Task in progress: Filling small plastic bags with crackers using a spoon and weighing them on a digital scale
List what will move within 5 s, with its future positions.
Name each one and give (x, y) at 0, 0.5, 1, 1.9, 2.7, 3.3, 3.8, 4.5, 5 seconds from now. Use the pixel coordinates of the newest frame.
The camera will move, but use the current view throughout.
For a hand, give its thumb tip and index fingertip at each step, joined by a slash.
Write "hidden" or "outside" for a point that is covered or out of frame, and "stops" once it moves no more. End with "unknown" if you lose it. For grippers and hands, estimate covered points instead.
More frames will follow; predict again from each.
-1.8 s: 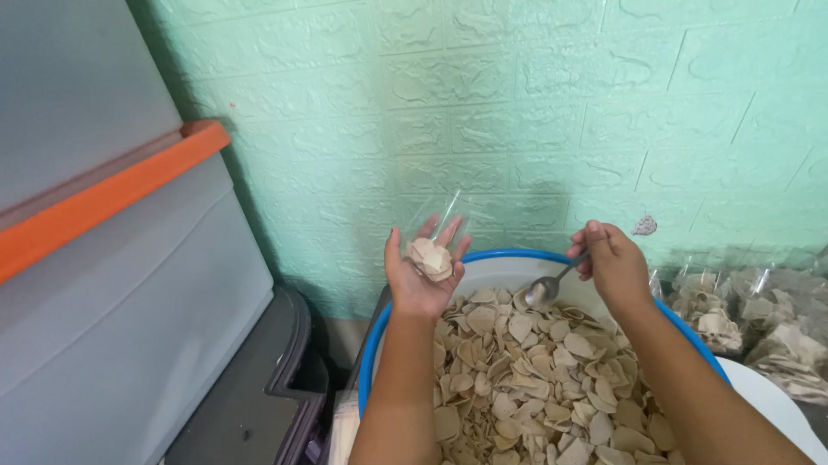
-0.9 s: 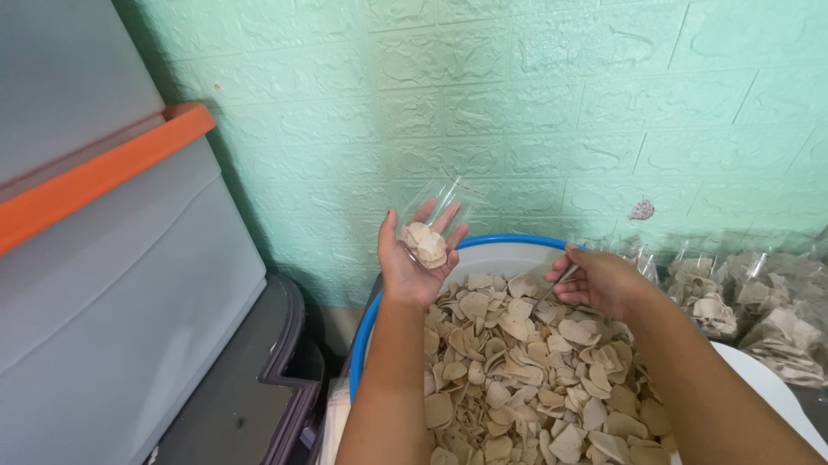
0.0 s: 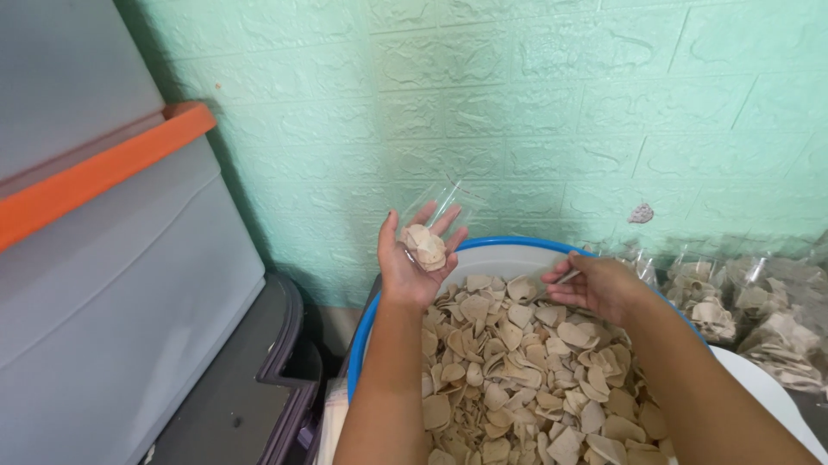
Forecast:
small clear plastic bag of crackers: (431, 231) (432, 232) (444, 245) (438, 240) (448, 240) (448, 240) (446, 254) (460, 246) (419, 227)
metal spoon: (558, 282) (558, 283) (557, 269) (574, 232) (546, 296) (543, 298) (555, 234) (571, 204) (543, 262)
left hand: (395, 209)/(433, 206) (395, 209)/(434, 207) (413, 219)/(447, 222) (401, 219)/(437, 215) (412, 216)/(448, 213) (413, 214)/(449, 213) (420, 225)/(449, 229) (422, 223)/(458, 220) (374, 220)/(410, 200)
right hand: (569, 252)/(555, 269) (577, 249)/(568, 267) (599, 226)/(586, 244) (642, 199)/(616, 217) (560, 243)/(547, 267) (555, 253)/(545, 277) (627, 196)/(597, 217) (647, 189)/(612, 204) (577, 209)/(557, 229)

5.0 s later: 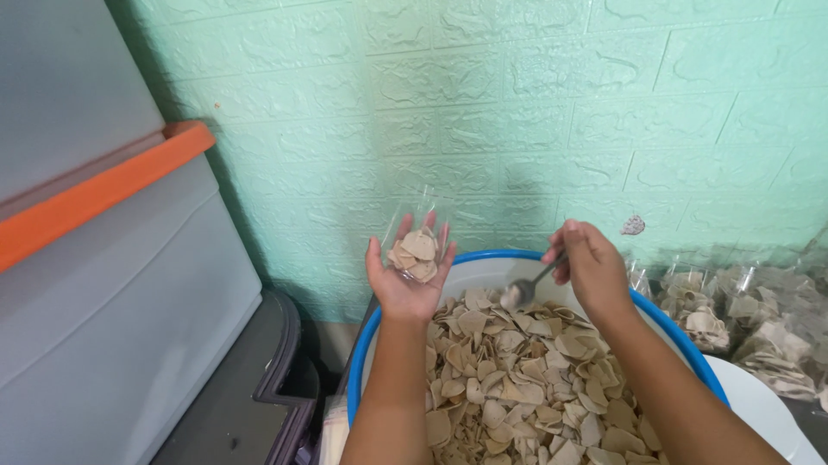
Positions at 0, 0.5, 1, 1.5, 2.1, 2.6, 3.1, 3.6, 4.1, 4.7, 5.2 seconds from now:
small clear plastic bag of crackers: (417, 243) (408, 239) (408, 230) (406, 236) (410, 235) (411, 235) (418, 246) (432, 267) (464, 273) (449, 249) (430, 248)
metal spoon: (540, 276) (533, 308) (520, 315) (525, 324) (522, 320) (521, 316) (519, 313) (540, 262) (528, 241) (530, 300) (510, 318)
left hand: (372, 236)/(408, 216) (378, 231)/(387, 220) (413, 231)/(394, 216) (413, 231)/(390, 214) (416, 231)/(396, 212) (393, 222)/(397, 209) (378, 232)/(410, 224) (401, 246)/(427, 246) (431, 244)/(462, 250) (411, 234)/(446, 222) (392, 238)/(423, 228)
right hand: (572, 224)/(553, 245) (553, 245)/(540, 271) (518, 286)/(511, 309) (529, 287)/(520, 310) (531, 280)/(521, 302) (530, 280)/(519, 301) (530, 277)/(519, 298) (583, 230)/(564, 245) (591, 215)/(566, 232) (564, 238)/(551, 267) (522, 255)/(513, 286)

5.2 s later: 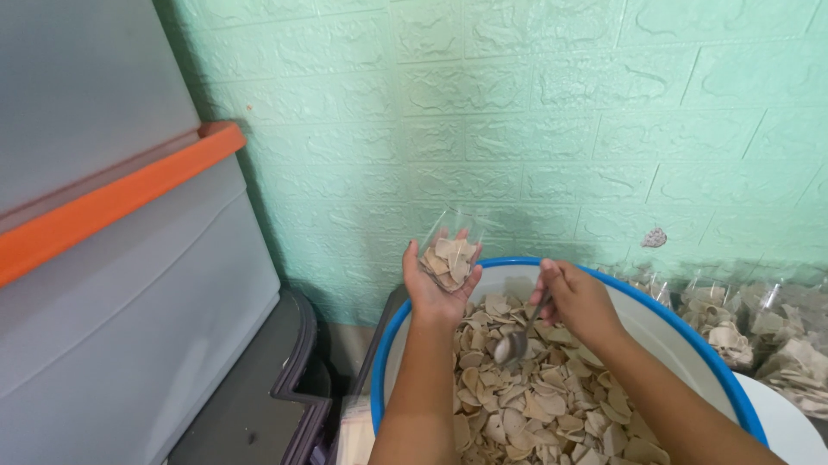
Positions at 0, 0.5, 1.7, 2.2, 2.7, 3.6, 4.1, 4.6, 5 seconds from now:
small clear plastic bag of crackers: (452, 252) (453, 252) (453, 253) (452, 253) (451, 257) (484, 283) (448, 249) stops
metal spoon: (530, 323) (531, 335) (516, 361) (511, 359) (537, 320) (571, 255) (586, 259) (529, 362) (522, 341)
left hand: (414, 241)/(444, 232) (417, 240)/(447, 230) (416, 239)/(447, 228) (416, 237)/(446, 227) (415, 240)/(444, 233) (460, 249)/(488, 255) (411, 236)/(445, 222) stops
right hand: (544, 261)/(534, 292) (551, 277)/(543, 302) (508, 317)/(509, 343) (509, 311)/(509, 337) (564, 262)/(553, 285) (640, 226)/(614, 246) (653, 225)/(625, 243) (529, 302)/(526, 317) (550, 287)/(542, 299)

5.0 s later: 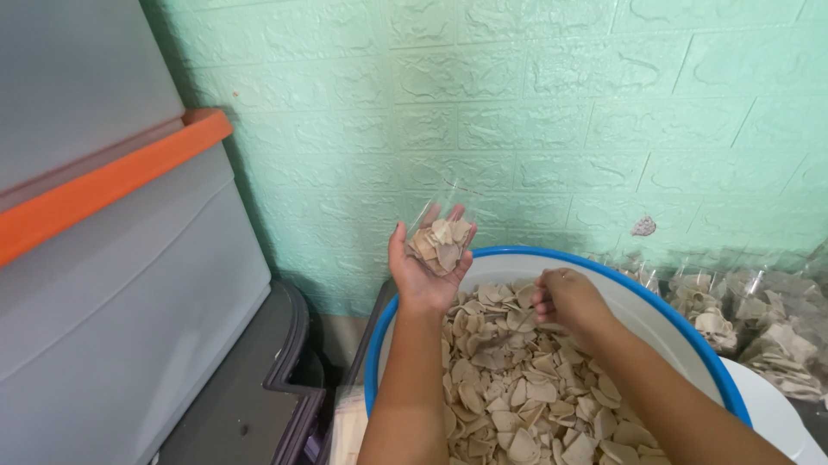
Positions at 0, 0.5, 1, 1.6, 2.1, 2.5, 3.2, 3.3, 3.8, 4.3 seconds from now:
metal spoon: (515, 328) (513, 336) (513, 339) (518, 319) (519, 315) (520, 315) (517, 315) (516, 315) (512, 320) (535, 293)
right hand: (543, 274)/(535, 285) (535, 277)/(527, 288) (537, 280)/(525, 293) (535, 281)/(525, 293) (528, 286)/(517, 299) (533, 285)/(523, 298) (528, 291)/(517, 304) (528, 292)/(518, 305) (522, 291)/(514, 305) (556, 252)/(548, 271)

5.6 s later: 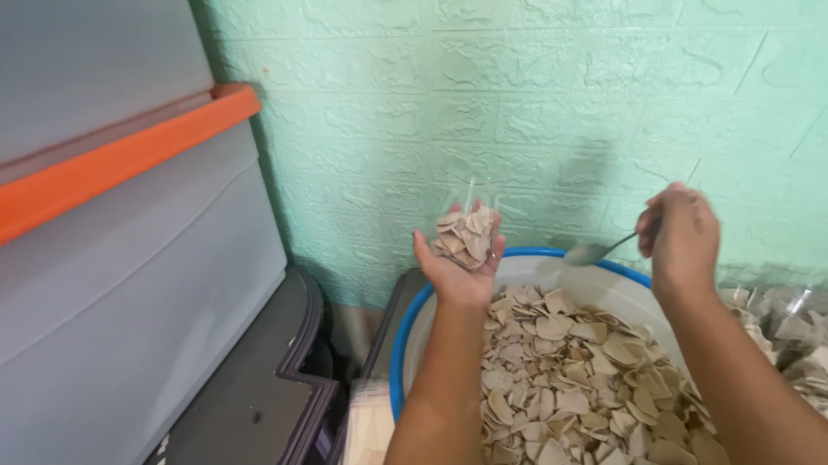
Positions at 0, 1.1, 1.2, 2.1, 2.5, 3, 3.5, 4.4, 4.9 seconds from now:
small clear plastic bag of crackers: (466, 230) (454, 220) (454, 217) (466, 220) (469, 218) (467, 219) (469, 220) (462, 250) (507, 260)
metal spoon: (615, 244) (536, 334) (539, 335) (541, 336) (547, 322) (550, 322) (553, 326) (590, 251) (585, 241)
left hand: (417, 233)/(458, 206) (452, 210)/(447, 195) (447, 210)/(442, 193) (476, 216)/(456, 193) (478, 215)/(460, 193) (444, 207)/(453, 192) (441, 206)/(455, 195) (432, 227)/(454, 227) (481, 227)/(512, 239)
right hand: (674, 190)/(654, 206) (552, 279)/(550, 300) (557, 272)/(556, 293) (559, 273)/(549, 297) (558, 280)/(552, 301) (556, 282)/(552, 306) (565, 285)/(560, 307) (655, 221)/(633, 240) (644, 210)/(628, 231)

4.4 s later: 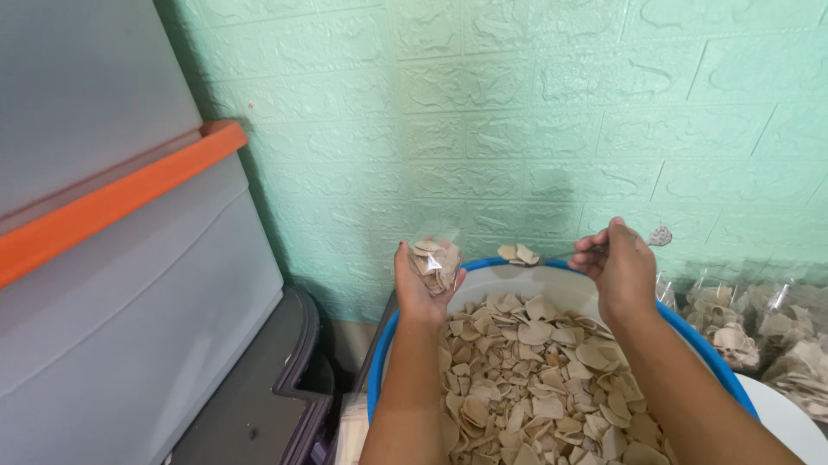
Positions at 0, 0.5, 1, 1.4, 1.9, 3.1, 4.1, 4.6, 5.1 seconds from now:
small clear plastic bag of crackers: (436, 261) (478, 268) (477, 263) (498, 247) (541, 263) (776, 445) (790, 456) stops
metal spoon: (559, 254) (545, 247) (568, 231) (606, 282) hidden hidden hidden hidden outside
left hand: (404, 241)/(428, 239) (449, 238)/(483, 247) (443, 237)/(480, 238) (451, 231)/(497, 215) (496, 236)/(550, 221) (532, 314)/(525, 299) stops
right hand: (617, 222)/(598, 241) (597, 213)/(583, 235) (632, 208)/(607, 227) (609, 205)/(589, 196) (573, 247)/(565, 241) (807, 457)/outside outside outside outside

